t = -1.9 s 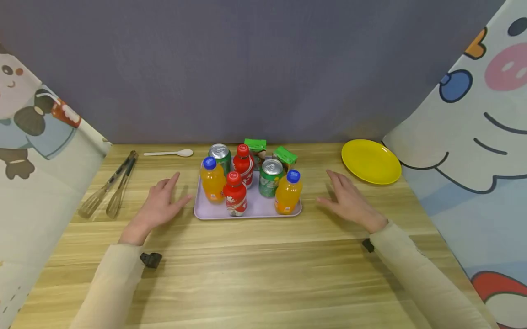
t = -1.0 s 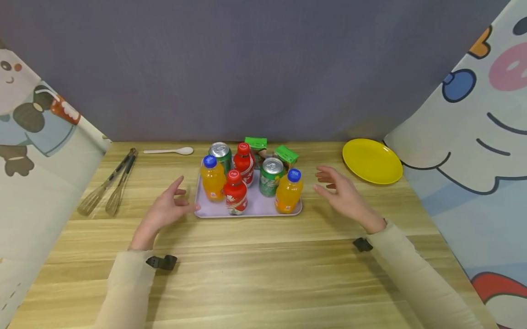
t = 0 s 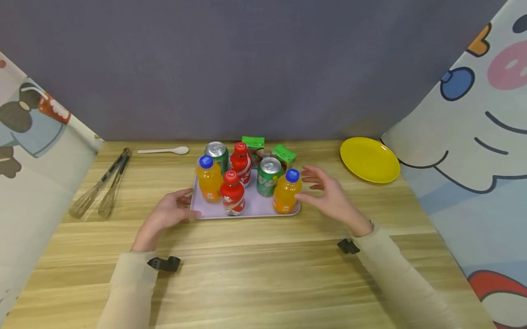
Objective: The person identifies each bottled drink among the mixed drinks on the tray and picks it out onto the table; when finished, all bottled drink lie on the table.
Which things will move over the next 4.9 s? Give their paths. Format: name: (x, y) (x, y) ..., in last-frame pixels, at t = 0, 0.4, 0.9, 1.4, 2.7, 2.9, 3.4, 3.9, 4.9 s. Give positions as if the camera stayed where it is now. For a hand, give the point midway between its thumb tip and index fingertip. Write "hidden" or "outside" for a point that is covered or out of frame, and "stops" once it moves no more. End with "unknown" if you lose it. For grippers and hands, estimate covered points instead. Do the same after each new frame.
orange juice bottle with blue cap: (287, 193) (287, 193) (287, 193) (287, 192) (287, 192) (289, 191) (295, 190) (305, 182) (317, 169)
right hand: (303, 182) (297, 183) (292, 185) (290, 186) (290, 186) (293, 184) (300, 182) (310, 176) (321, 161)

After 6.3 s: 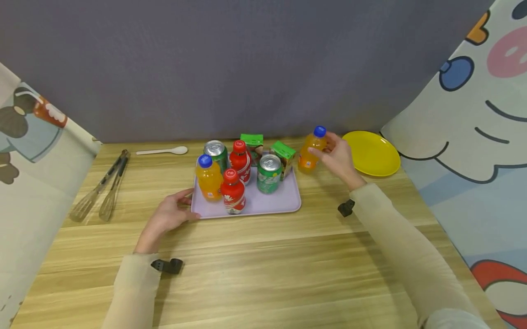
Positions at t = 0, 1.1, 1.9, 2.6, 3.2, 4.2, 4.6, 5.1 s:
right hand: (317, 141) (314, 139) (319, 141) (326, 146) (310, 148) (264, 172) (253, 179) (241, 185)

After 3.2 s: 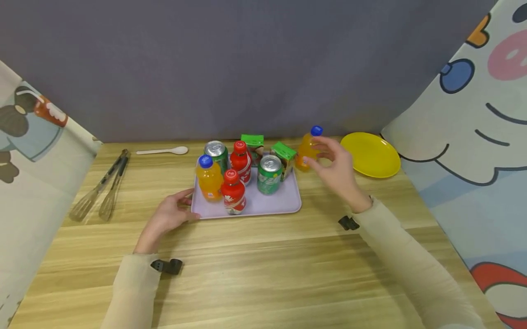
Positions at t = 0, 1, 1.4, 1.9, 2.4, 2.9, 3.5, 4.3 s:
right hand: (311, 149) (264, 172) (254, 180) (242, 186) (235, 188) stops

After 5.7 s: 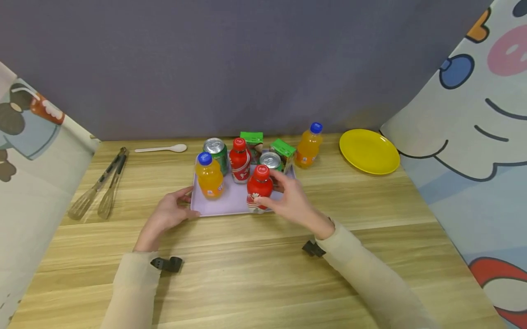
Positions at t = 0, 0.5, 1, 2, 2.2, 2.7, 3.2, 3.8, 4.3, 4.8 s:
red bottle with red cap: (259, 189) (272, 188) (292, 183) (325, 167) (330, 162) (338, 154) (335, 148) stops
right hand: (259, 186) (273, 185) (293, 179) (328, 163) (333, 157) (341, 148) (339, 142) stops

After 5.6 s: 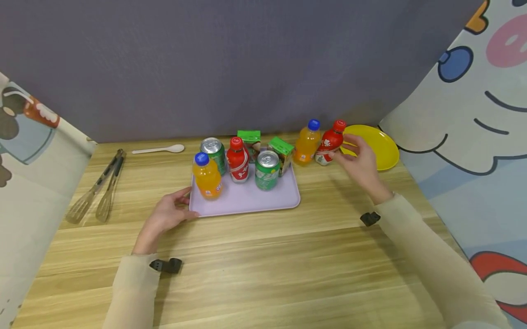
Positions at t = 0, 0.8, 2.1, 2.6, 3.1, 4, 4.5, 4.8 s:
right hand: (340, 144) (312, 151) (233, 180) (221, 181) (214, 180) (208, 178) stops

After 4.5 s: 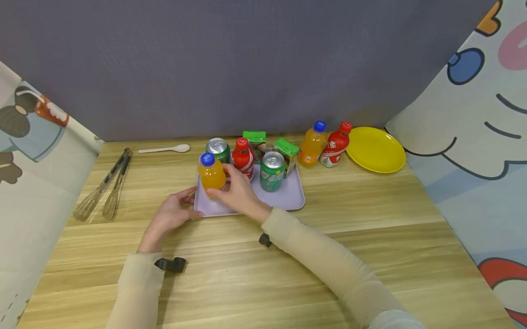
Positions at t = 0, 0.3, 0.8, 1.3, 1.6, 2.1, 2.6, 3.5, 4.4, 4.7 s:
orange juice bottle with blue cap: (212, 177) (212, 178) (214, 180) (217, 180) (222, 182) (236, 186) (253, 197) (297, 205) (322, 176) (322, 172)
right hand: (213, 179) (213, 180) (214, 182) (218, 183) (223, 185) (237, 190) (254, 202) (299, 208) (324, 180) (324, 173)

